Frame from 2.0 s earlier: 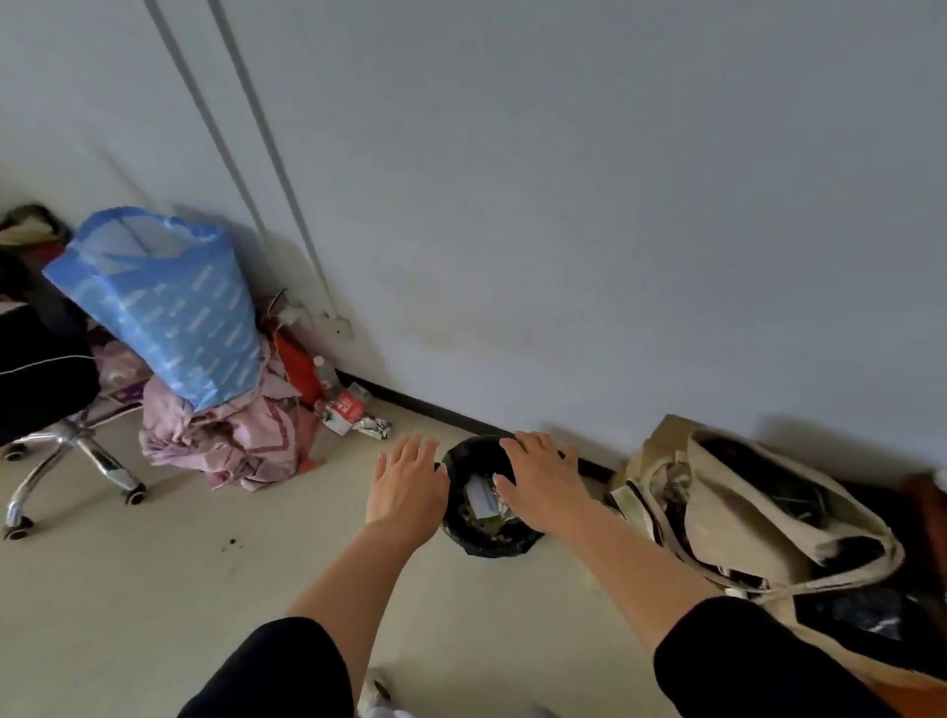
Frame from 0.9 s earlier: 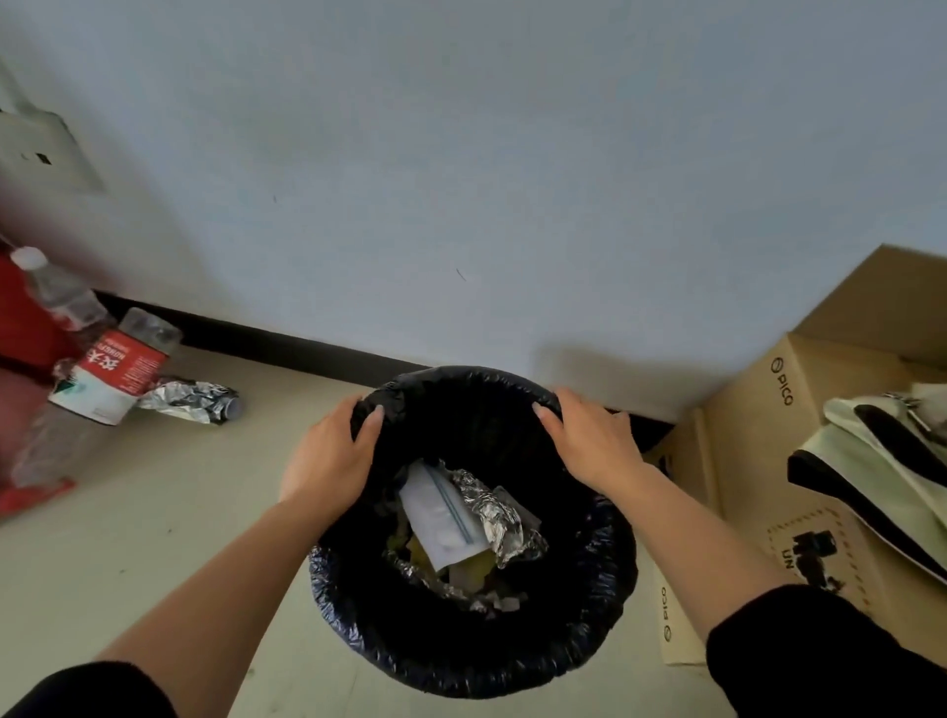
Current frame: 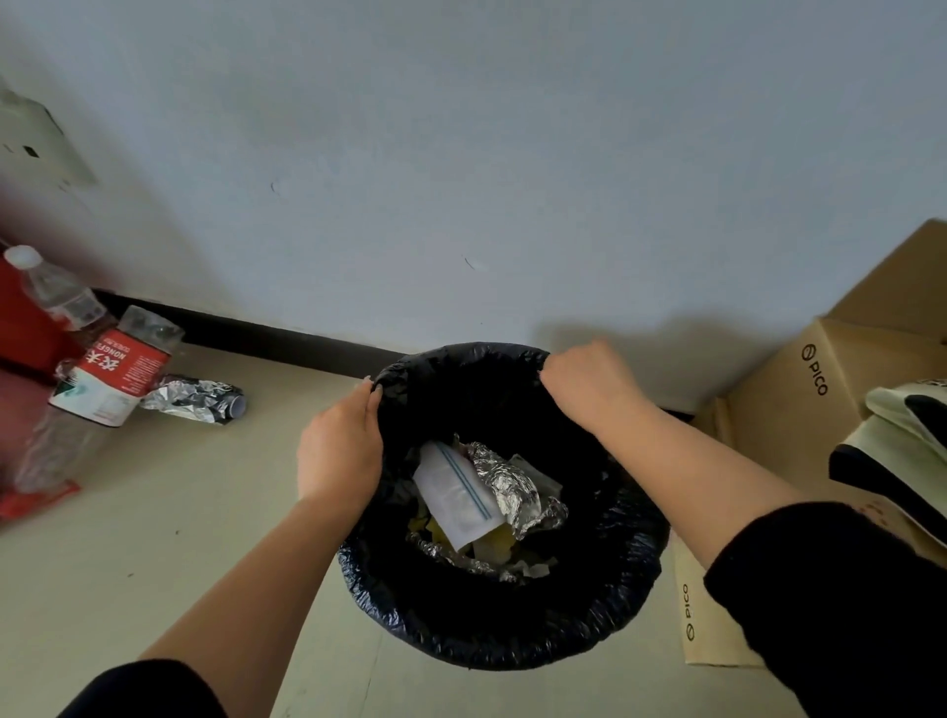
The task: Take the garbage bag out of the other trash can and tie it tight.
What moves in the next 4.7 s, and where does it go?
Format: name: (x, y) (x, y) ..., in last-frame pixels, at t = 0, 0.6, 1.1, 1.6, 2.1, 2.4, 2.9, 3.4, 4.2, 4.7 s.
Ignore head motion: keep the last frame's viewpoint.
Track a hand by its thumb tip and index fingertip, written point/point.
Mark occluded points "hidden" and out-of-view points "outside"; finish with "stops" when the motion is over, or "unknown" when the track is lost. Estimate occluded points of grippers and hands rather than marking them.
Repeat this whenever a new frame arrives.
black plastic garbage bag: (500, 508) (485, 508) (478, 502) (488, 503) (474, 517) (474, 508) (474, 504) (474, 521) (480, 505) (501, 517)
left hand: (372, 386)/(376, 386) (433, 420)/(422, 432) (555, 609)/(527, 554) (571, 649)/(534, 675) (528, 534)/(503, 575) (549, 540)/(526, 571) (505, 605)/(525, 586) (418, 528)/(465, 474) (379, 451)/(372, 408) (470, 455)/(461, 396)
right hand: (567, 368)/(559, 375) (499, 447)/(507, 450) (544, 523)/(636, 512) (590, 480)/(589, 492) (572, 614)/(584, 561) (575, 571)/(599, 558) (623, 502)/(569, 437) (584, 482)/(587, 490) (582, 499)/(595, 440) (587, 504)/(604, 446)

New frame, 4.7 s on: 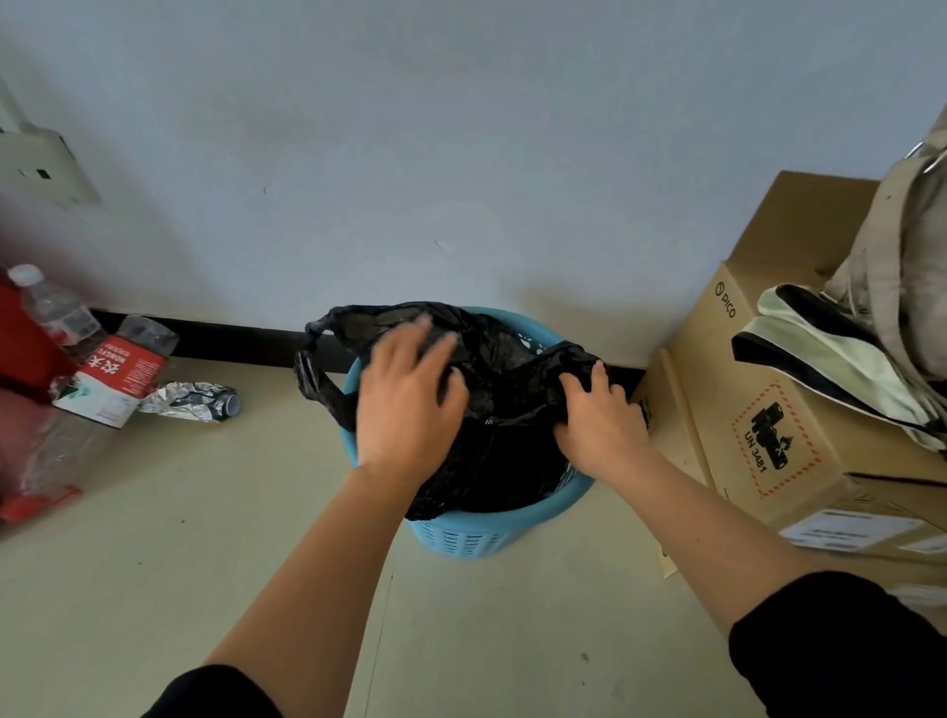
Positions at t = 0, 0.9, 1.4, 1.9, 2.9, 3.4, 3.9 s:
black plastic garbage bag: (485, 412) (468, 414) (417, 332) (102, 302) (121, 529) (126, 534) (105, 531)
left hand: (456, 367)/(445, 323) (436, 412)/(440, 420) (307, 273)/(343, 276) outside outside/(42, 536) (66, 537)/(73, 540) outside
right hand: (557, 419)/(566, 374) (529, 398)/(538, 405) (496, 237)/(514, 225) (207, 189)/(229, 182) (179, 425)/(249, 369) (128, 456)/(244, 434) (218, 443)/(233, 427)

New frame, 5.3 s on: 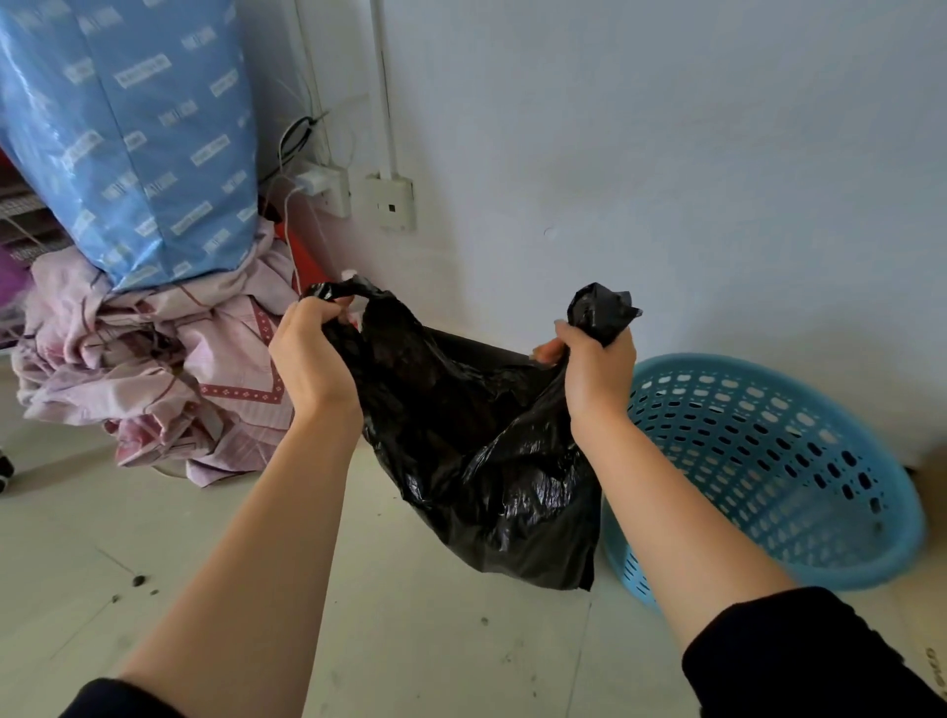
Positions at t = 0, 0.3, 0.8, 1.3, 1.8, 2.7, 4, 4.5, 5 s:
black plastic garbage bag: (485, 459) (491, 461) (487, 471) (484, 479) (486, 485) (480, 491) (457, 492) (472, 485) (479, 504)
left hand: (342, 306)/(348, 311) (402, 283)/(417, 282) (445, 296)/(464, 244) (504, 352)/(439, 262) (488, 340)/(494, 337) (488, 348)/(504, 346) (448, 387)/(455, 370) (444, 383)/(451, 366) (443, 391)/(447, 374)
right hand: (562, 327)/(569, 324) (537, 305)/(522, 328) (514, 317)/(513, 337) (512, 313)/(525, 301) (527, 291)/(506, 274) (542, 328)/(544, 327) (472, 409)/(479, 399) (469, 401)/(475, 392) (481, 368)/(460, 418)

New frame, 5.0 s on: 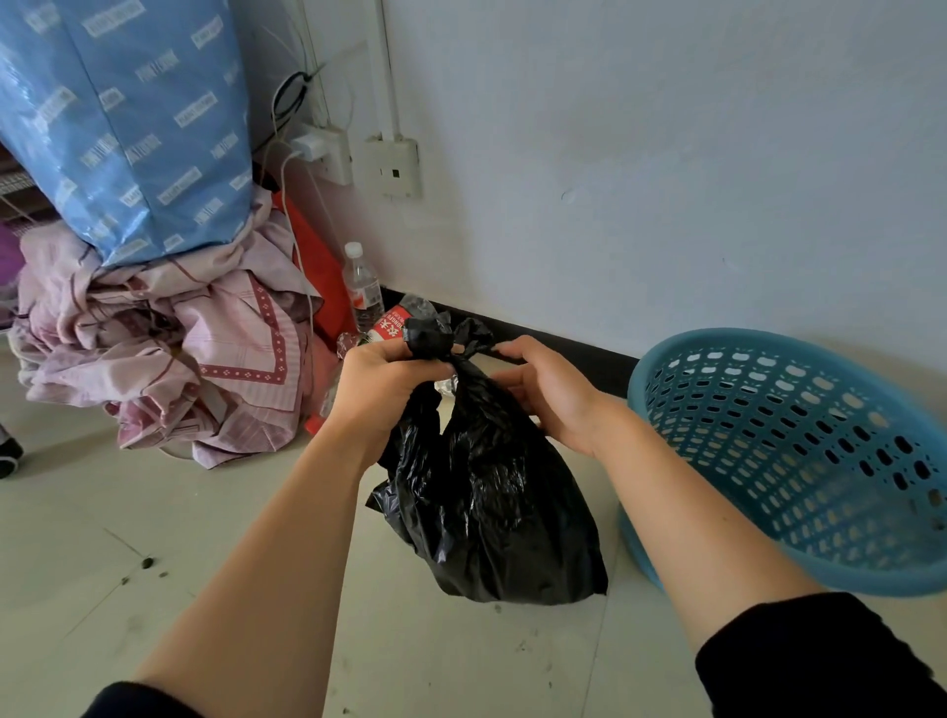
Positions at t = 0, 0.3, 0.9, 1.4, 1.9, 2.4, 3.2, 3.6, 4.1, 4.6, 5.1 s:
black plastic garbage bag: (491, 496) (492, 501) (486, 488) (482, 497) (486, 513) (485, 493) (467, 505) (462, 515) (475, 506) (463, 515) (469, 515)
left hand: (451, 373)/(455, 353) (465, 374)/(477, 358) (395, 396)/(401, 396) (352, 412)/(379, 415) (418, 388)/(429, 402) (378, 403)/(395, 445) (367, 383)/(409, 417) (408, 414)/(417, 440) (396, 425)/(396, 456) (452, 434)/(462, 430) (466, 443)/(481, 429)
right hand: (493, 346)/(471, 401) (480, 324)/(472, 350) (546, 344)/(533, 354) (562, 358)/(547, 373) (488, 388)/(489, 397) (555, 374)/(535, 391) (560, 362)/(537, 390) (528, 407)/(511, 424) (551, 393)/(537, 417) (502, 389)/(491, 410) (473, 397)/(481, 410)

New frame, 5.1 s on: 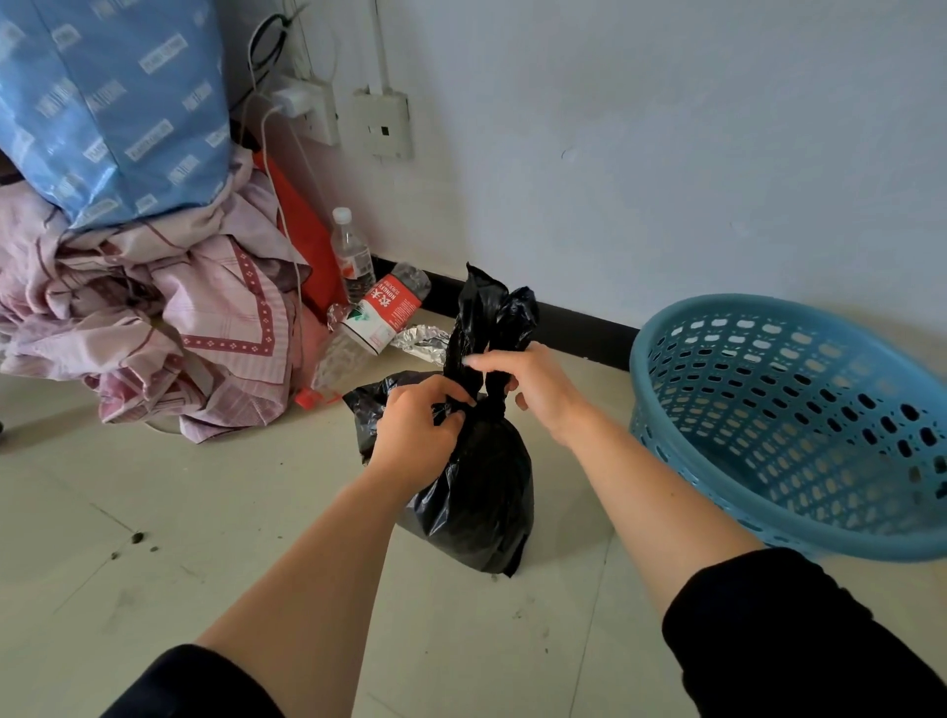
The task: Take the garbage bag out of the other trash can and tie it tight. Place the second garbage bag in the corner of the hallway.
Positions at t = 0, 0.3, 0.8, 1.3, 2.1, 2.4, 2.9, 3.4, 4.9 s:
left hand: (462, 413)/(478, 398) (485, 418)/(465, 402) (490, 417)/(465, 445) (485, 408)/(468, 436) unknown
right hand: (470, 365)/(478, 377) (483, 303)/(502, 344) (504, 290)/(518, 314) (506, 278)/(506, 296) unknown

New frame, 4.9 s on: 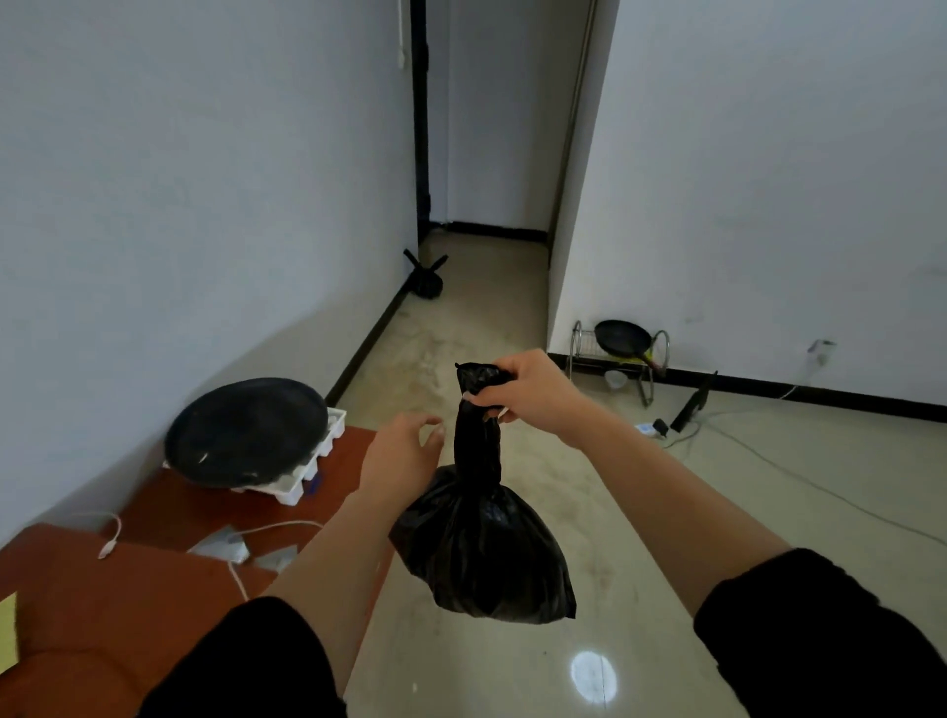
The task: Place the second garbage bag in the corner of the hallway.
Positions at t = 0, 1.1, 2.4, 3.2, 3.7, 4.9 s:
black plastic garbage bag: (482, 545) (466, 234) (434, 205) (417, 251) (411, 255) (428, 204)
left hand: (439, 428)/(439, 422) (446, 211)/(444, 212) (417, 183)/(413, 179) (397, 218)/(396, 215) (395, 218)/(395, 217) (408, 190)/(399, 191)
right hand: (471, 399)/(471, 395) (462, 190)/(462, 193) (430, 190)/(432, 193) (420, 241)/(424, 244) (415, 247)/(416, 245) (412, 198)/(407, 200)

